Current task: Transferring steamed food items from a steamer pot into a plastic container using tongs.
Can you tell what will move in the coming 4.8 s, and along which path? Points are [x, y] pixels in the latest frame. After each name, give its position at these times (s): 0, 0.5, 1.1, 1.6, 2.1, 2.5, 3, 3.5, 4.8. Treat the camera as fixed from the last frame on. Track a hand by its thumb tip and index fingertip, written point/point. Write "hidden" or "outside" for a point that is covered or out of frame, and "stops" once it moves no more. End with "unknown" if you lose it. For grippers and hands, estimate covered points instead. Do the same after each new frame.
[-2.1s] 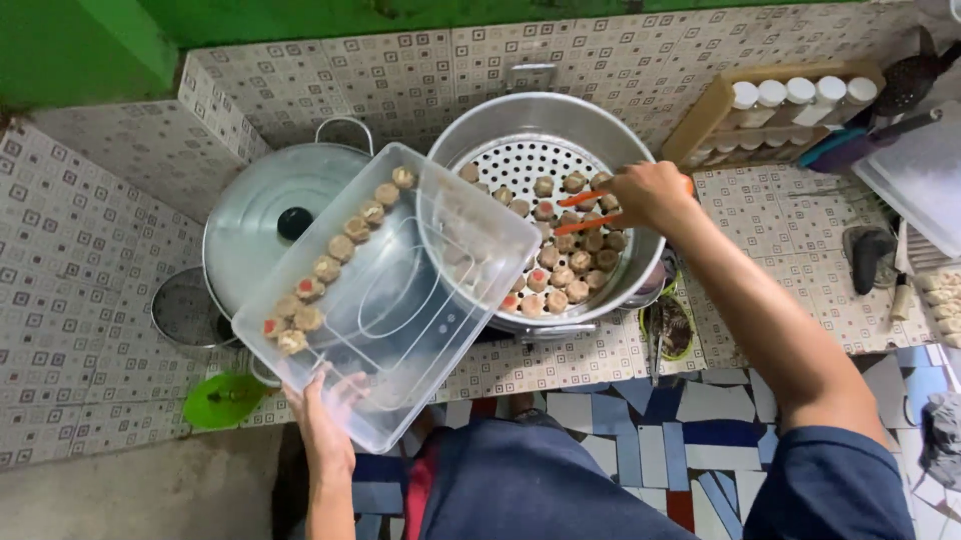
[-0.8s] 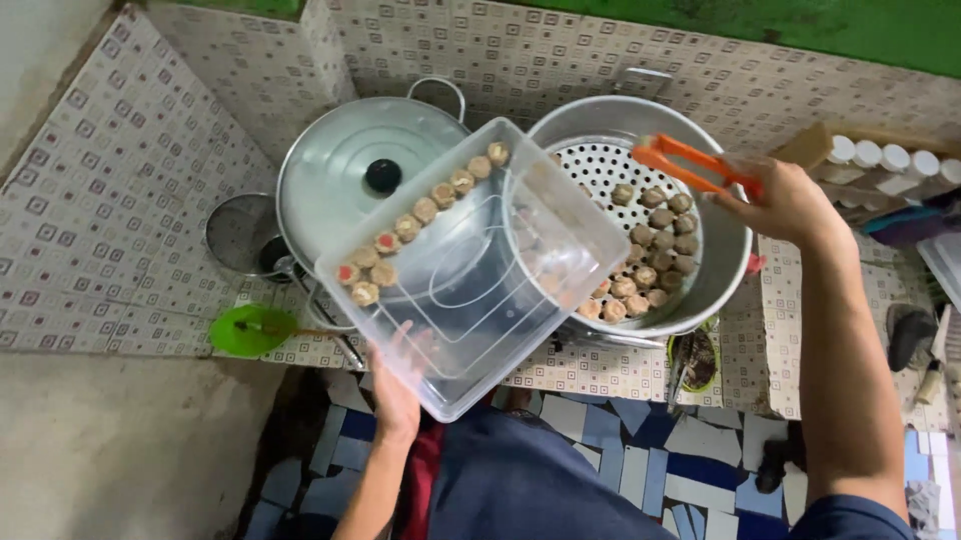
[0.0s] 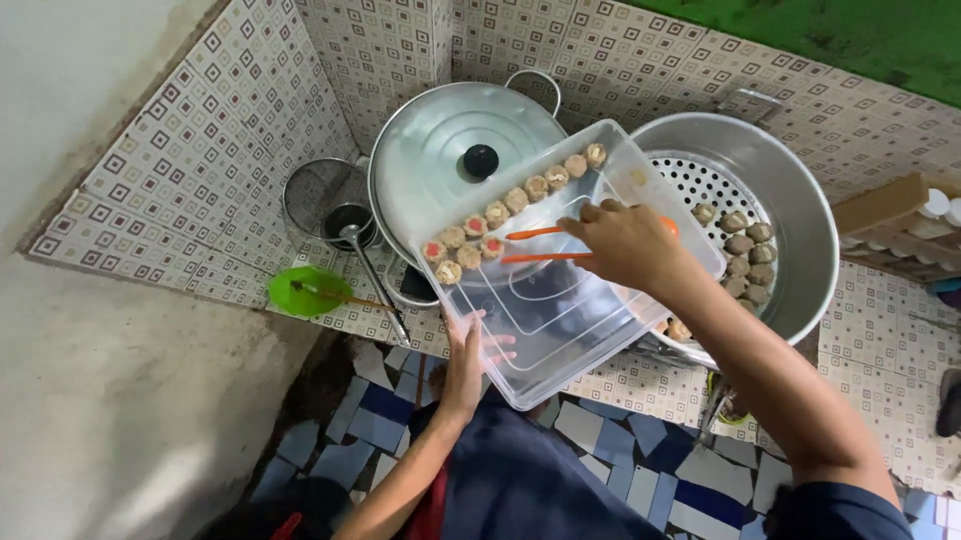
clear plastic container: [562, 266] [550, 268] [540, 262] [543, 264] [552, 267] [552, 271] [548, 272] stops
orange tongs: [568, 243] [779, 167] [824, 237] [860, 212] [590, 234] [578, 234] [595, 226] [823, 259] [768, 299]
steamed dumpling: hidden hidden hidden [811, 206] [535, 247] [512, 243] stops
left hand: [475, 319]/[450, 295] [474, 325]/[477, 312] [467, 316]/[445, 301] [466, 322]/[451, 301] [474, 318]/[455, 304] [460, 320]/[452, 306] [458, 320]/[461, 313] [448, 323]/[449, 315] [460, 319]/[450, 305]
right hand: [578, 267]/[566, 228] [785, 206]/[816, 158] [787, 241]/[846, 243] [871, 219]/[884, 218] [599, 252]/[586, 228] [593, 255]/[586, 227] [600, 251]/[601, 217] [839, 278]/[874, 270] [781, 315]/[782, 284]

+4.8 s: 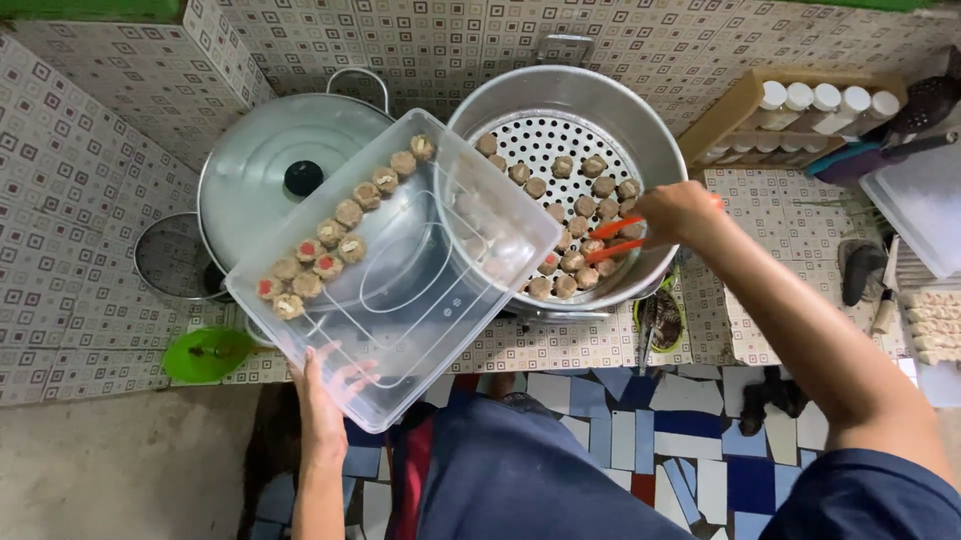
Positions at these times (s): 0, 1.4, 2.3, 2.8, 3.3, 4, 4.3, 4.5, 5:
orange tongs: [631, 234] [423, 206] [666, 177] [639, 181] [556, 137] [440, 189] [439, 196] [466, 159] [658, 166]
steamed dumpling: [593, 247] [360, 233] [371, 229] [370, 227] stops
steamed dumpling: hidden hidden [614, 187] [608, 183] [478, 144] [375, 210] stops
left hand: [310, 351]/[310, 336] [308, 352]/[291, 335] [302, 357]/[278, 338] [302, 357]/[270, 343] [312, 358]/[308, 339] [310, 354]/[298, 336] [310, 354]/[304, 339] [313, 354]/[321, 343] [293, 353]/[306, 342]
right hand: [643, 246]/[640, 216] [434, 218]/[430, 199] [658, 191]/[696, 177] [618, 184]/[662, 188] [579, 166]/[565, 137] [452, 204]/[443, 178] [445, 212]/[438, 184] [480, 184]/[470, 143] [619, 169]/[685, 177]

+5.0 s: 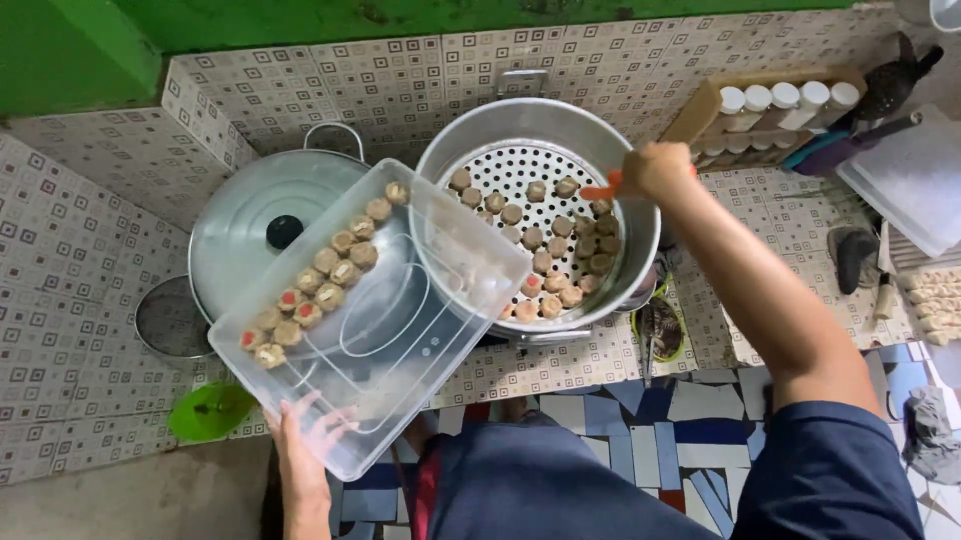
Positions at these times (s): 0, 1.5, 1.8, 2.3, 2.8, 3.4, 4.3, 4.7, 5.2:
orange tongs: [622, 185] [433, 212] [436, 206] [438, 198] [605, 177] [602, 184] [433, 197] [432, 208] [453, 153]
steamed dumpling: hidden hidden hidden hidden [563, 186] [563, 187] [384, 226] [378, 233] [385, 227]
left hand: [285, 404]/[299, 392] [293, 408]/[285, 393] [293, 407]/[283, 393] [295, 408]/[304, 387] [285, 409]/[278, 395] [284, 411]/[266, 395] [282, 411]/[275, 396] [282, 410]/[271, 393] [269, 412]/[262, 388]
right hand: [584, 192]/[650, 192] [446, 229]/[434, 195] [447, 216]/[431, 197] [441, 213]/[430, 186] [609, 191]/[629, 181] [608, 195]/[626, 196] [440, 214]/[423, 179] [436, 221]/[430, 200] [455, 180]/[405, 137]

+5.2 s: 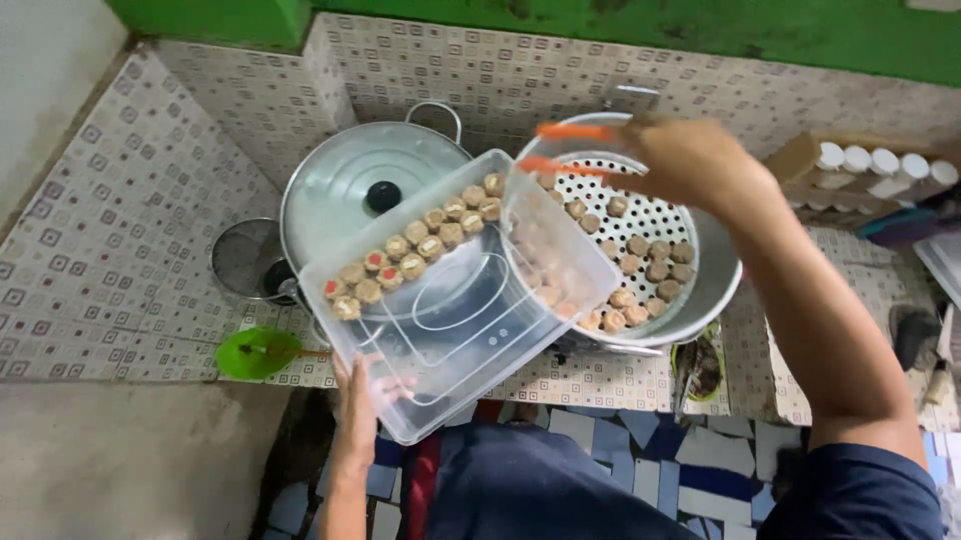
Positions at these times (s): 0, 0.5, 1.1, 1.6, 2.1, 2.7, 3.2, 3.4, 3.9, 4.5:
orange tongs: [593, 150] [660, 207] [690, 210] [649, 212] [668, 219] [549, 182] [558, 180] [557, 185] [553, 181] [705, 196]
steamed dumpling: [617, 206] [617, 206] [617, 206] [611, 209] [615, 201] [512, 203] [511, 202] [512, 204] [509, 197] [509, 196]
right hand: [588, 177]/[549, 126] [669, 216]/[676, 210] [682, 217]/[646, 201] [654, 222]/[662, 221] [660, 216]/[668, 228] [565, 173]/[554, 182] [568, 180]/[564, 182] [569, 185]/[568, 189] [564, 192]/[559, 192] [701, 214]/[722, 186]

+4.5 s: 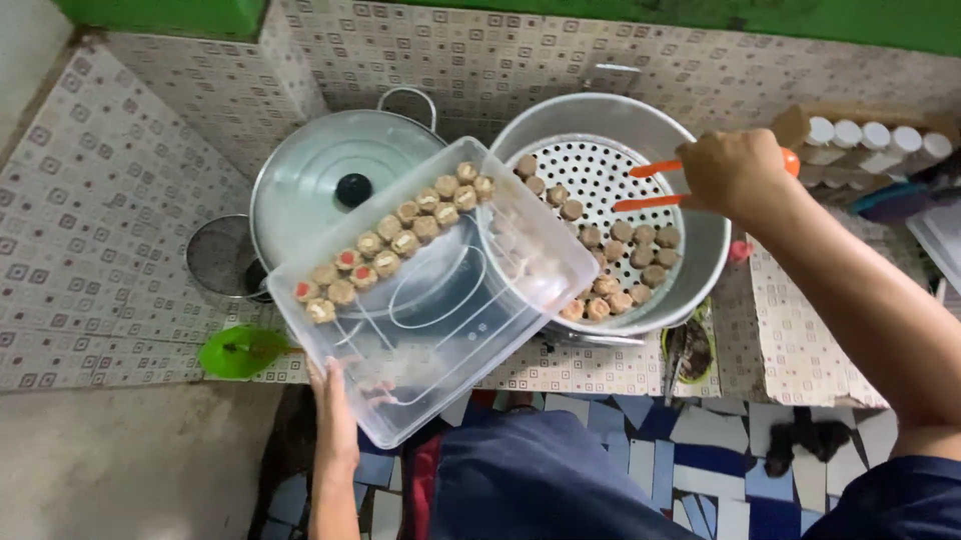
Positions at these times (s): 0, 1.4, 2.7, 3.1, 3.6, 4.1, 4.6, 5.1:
orange tongs: [683, 181] [692, 214] [380, 312] [374, 316] [607, 188] [713, 215] [690, 216] [716, 181]
red-topped dumpling: [363, 274] [367, 276] [341, 289] [344, 281] [356, 277] stops
steamed dumpling: [386, 262] [390, 264] [362, 274] [364, 269] [379, 265] stops
steamed dumpling: [404, 243] [407, 242] [378, 257] [380, 251] [398, 245] stops
steamed dumpling: [425, 228] [429, 227] [397, 242] [398, 237] [419, 230] stops
steamed dumpling: [446, 214] [448, 213] [415, 229] [414, 222] [439, 216] stops
steamed dumpling: [464, 198] [467, 198] [431, 213] [429, 209] [457, 200] stops
steamed dumpling: [482, 187] [485, 187] [455, 201] [453, 197] [478, 190] stops
steamed dumpling: hidden [668, 235] [322, 340] [313, 337] [328, 332] stops
steamed dumpling: hidden hidden hidden hidden hidden [650, 236] [655, 236] [658, 175]
left hand: [330, 362]/[310, 339] [330, 363]/[316, 343] [319, 364]/[313, 346] [322, 365]/[315, 347] [321, 367]/[306, 341] [327, 372]/[324, 355] [326, 382]/[322, 358] [320, 380]/[353, 359]
right hand: [679, 200]/[700, 170] [695, 224]/[700, 218] [409, 336]/[374, 301] [397, 326]/[386, 302] [611, 232]/[637, 149] [714, 237]/[730, 214] [697, 216]/[707, 210] [720, 196]/[740, 185]

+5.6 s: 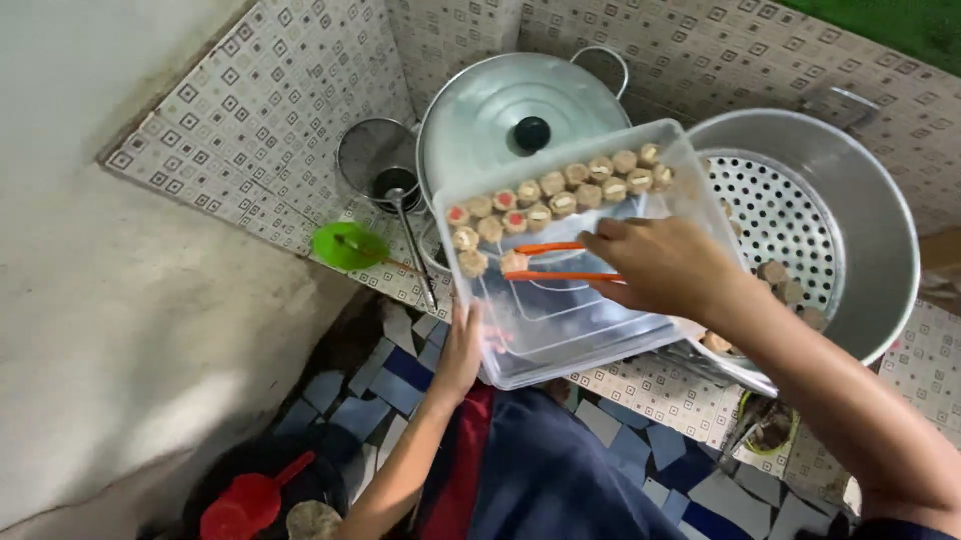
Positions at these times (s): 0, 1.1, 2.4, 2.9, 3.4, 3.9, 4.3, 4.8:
clear plastic container: [583, 255] [557, 254] [572, 253] [580, 253] [581, 254] [564, 254] stops
orange tongs: [578, 261] [879, 233] [798, 240] [573, 240] [587, 248] [890, 218] [861, 278] [839, 277]
steamed dumpling: [514, 262] [488, 252] stops
steamed dumpling: hidden hidden [713, 221] [515, 242] stops
left hand: [471, 301]/[457, 284] [467, 306]/[470, 301] [469, 305]/[467, 300] [474, 302]/[447, 286] [479, 299]/[458, 286] [470, 298]/[454, 275] [459, 296]/[440, 275] [463, 299]/[438, 272]
right hand: [591, 284]/[597, 251] [872, 273]/[918, 213] [823, 272]/[811, 225] [586, 264]/[581, 222] [597, 267]/[594, 234] [884, 252]/[919, 200] [884, 287]/[862, 259] [831, 284]/[869, 298]

